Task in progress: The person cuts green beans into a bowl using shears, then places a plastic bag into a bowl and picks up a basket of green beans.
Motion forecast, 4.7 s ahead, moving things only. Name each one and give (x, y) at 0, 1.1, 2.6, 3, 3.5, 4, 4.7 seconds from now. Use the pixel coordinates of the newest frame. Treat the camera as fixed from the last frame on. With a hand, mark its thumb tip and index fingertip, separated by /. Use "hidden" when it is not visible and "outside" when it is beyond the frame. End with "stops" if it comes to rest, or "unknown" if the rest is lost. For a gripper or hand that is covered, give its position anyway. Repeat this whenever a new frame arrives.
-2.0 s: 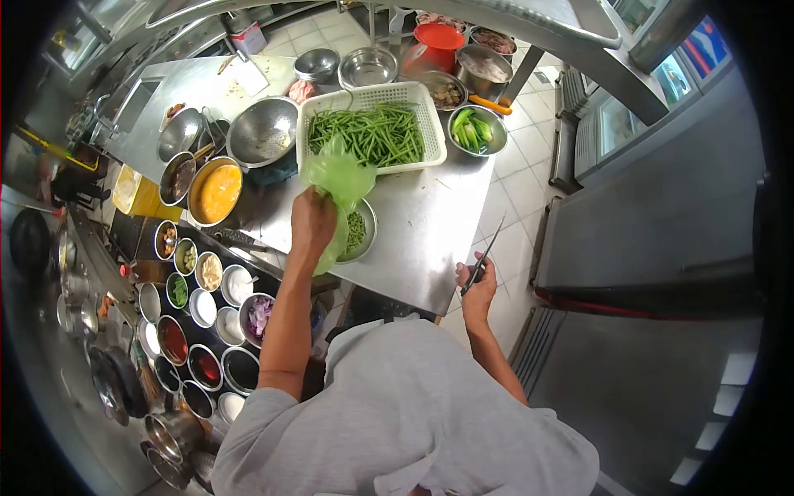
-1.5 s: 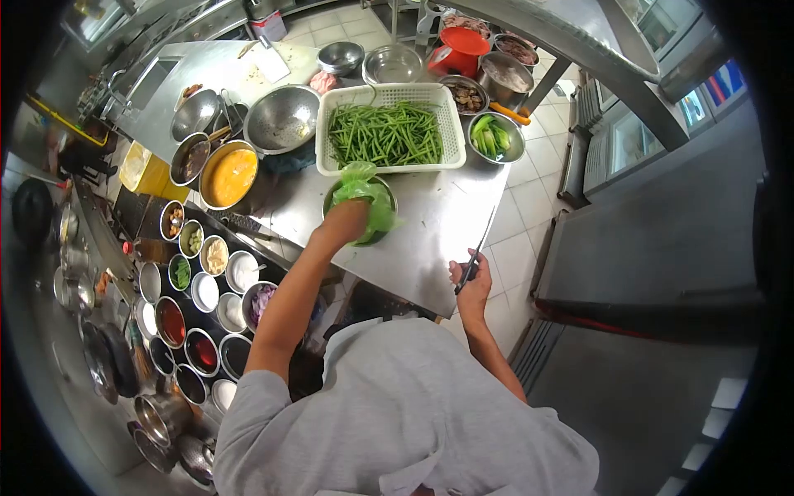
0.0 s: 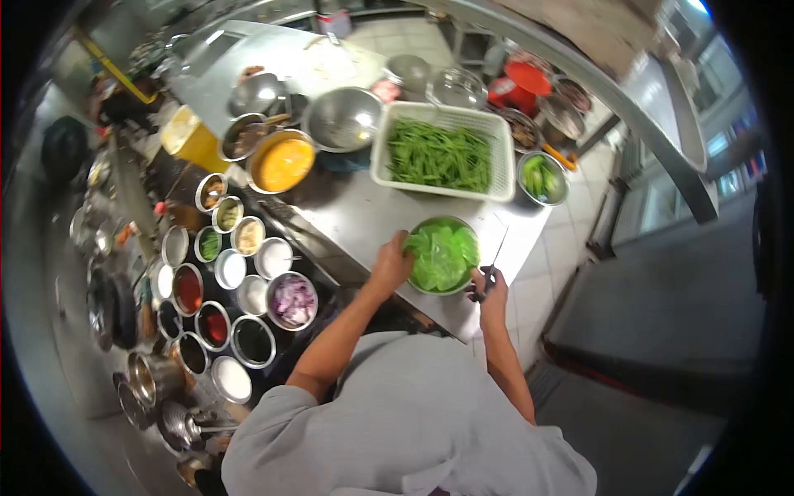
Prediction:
green plastic bag: (442, 255) (515, 313) (507, 318) (509, 315) (509, 319) (518, 301) (516, 313)
steel bowl of cut beans: (442, 257) (525, 314) (517, 319) (521, 317) (528, 320) (538, 303) (535, 318)
black-handled kitchen shears: (491, 272) (538, 333) (526, 340) (530, 336) (530, 341) (538, 320) (536, 333)
left hand: (410, 248)/(407, 229) (482, 271)/(480, 236) (443, 227)/(440, 197) (482, 248)/(484, 219) (489, 242)/(488, 214) (525, 267)/(532, 240) (519, 258)/(515, 230)
right hand: (476, 270)/(482, 268) (524, 332)/(535, 329) (515, 340)/(526, 335) (517, 333)/(526, 332) (519, 338)/(527, 337) (529, 321)/(533, 318) (525, 331)/(533, 332)

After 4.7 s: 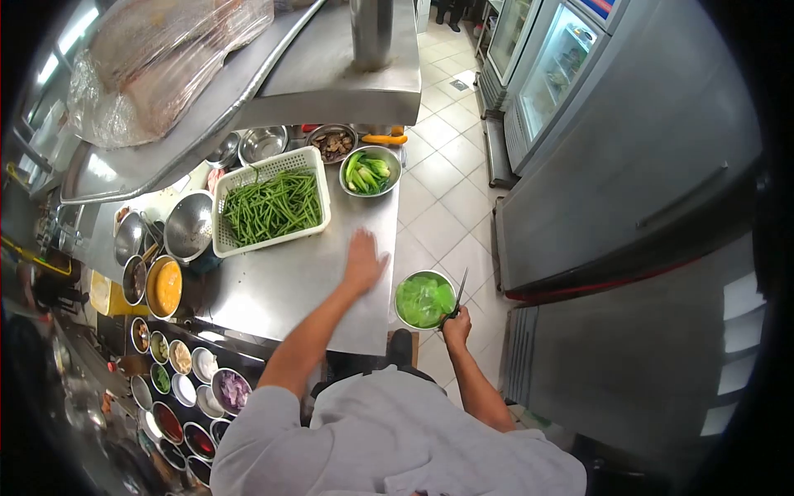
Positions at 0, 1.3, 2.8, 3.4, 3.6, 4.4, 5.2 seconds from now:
green plastic bag: (424, 299) (435, 312) (422, 304) (427, 308) (420, 307) (431, 312) (423, 311)
left hand: (388, 254)/(371, 231) (339, 252)/(324, 235) (241, 286)/(218, 285) (312, 291)/(289, 271) (390, 313)/(375, 285) (241, 295)/(218, 294) (354, 284)/(335, 265)
right hand: (444, 310)/(454, 305) (453, 323)/(464, 315) (444, 316)/(449, 305) (447, 322)/(456, 313) (439, 318)/(448, 309) (452, 323)/(460, 314) (446, 322)/(456, 311)

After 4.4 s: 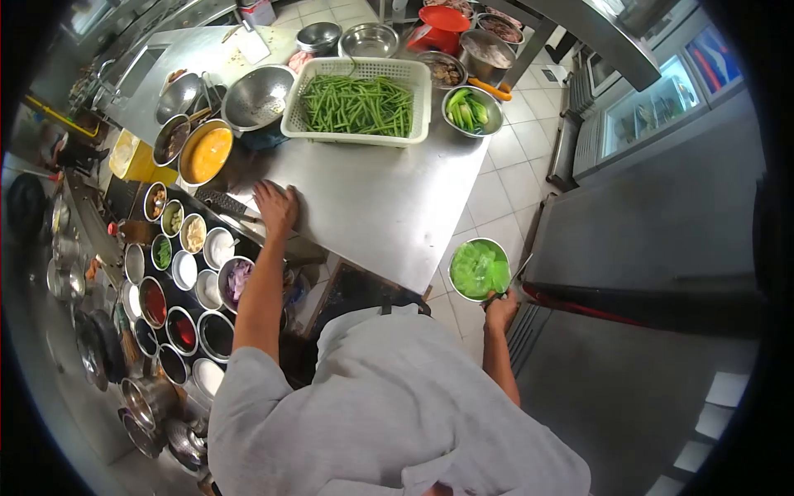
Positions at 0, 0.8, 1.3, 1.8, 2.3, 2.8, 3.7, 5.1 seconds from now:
green plastic bag: (479, 269) (469, 265) (487, 272) (400, 234) (294, 179) (272, 161) stops
steel bowl of cut beans: (479, 270) (469, 267) (481, 270) (400, 235) (293, 180) (271, 163) stops
black-handled kitchen shears: (511, 283) (499, 283) (509, 284) (439, 245) (405, 213) (325, 223) (215, 83) (210, 87)
left hand: (290, 184)/(263, 176) (421, 212)/(410, 186) (478, 275)/(483, 246) (366, 237)/(363, 242) (278, 202)/(281, 212) (302, 215)/(309, 213) (206, 76)/(225, 66) (221, 201)/(245, 193)
right hand: (491, 288)/(501, 283) (484, 285)/(495, 278) (486, 287)/(497, 283) (430, 246)/(443, 232) (381, 219)/(395, 207) (318, 237)/(323, 213) (355, 231)/(364, 214) (419, 142)/(419, 132)

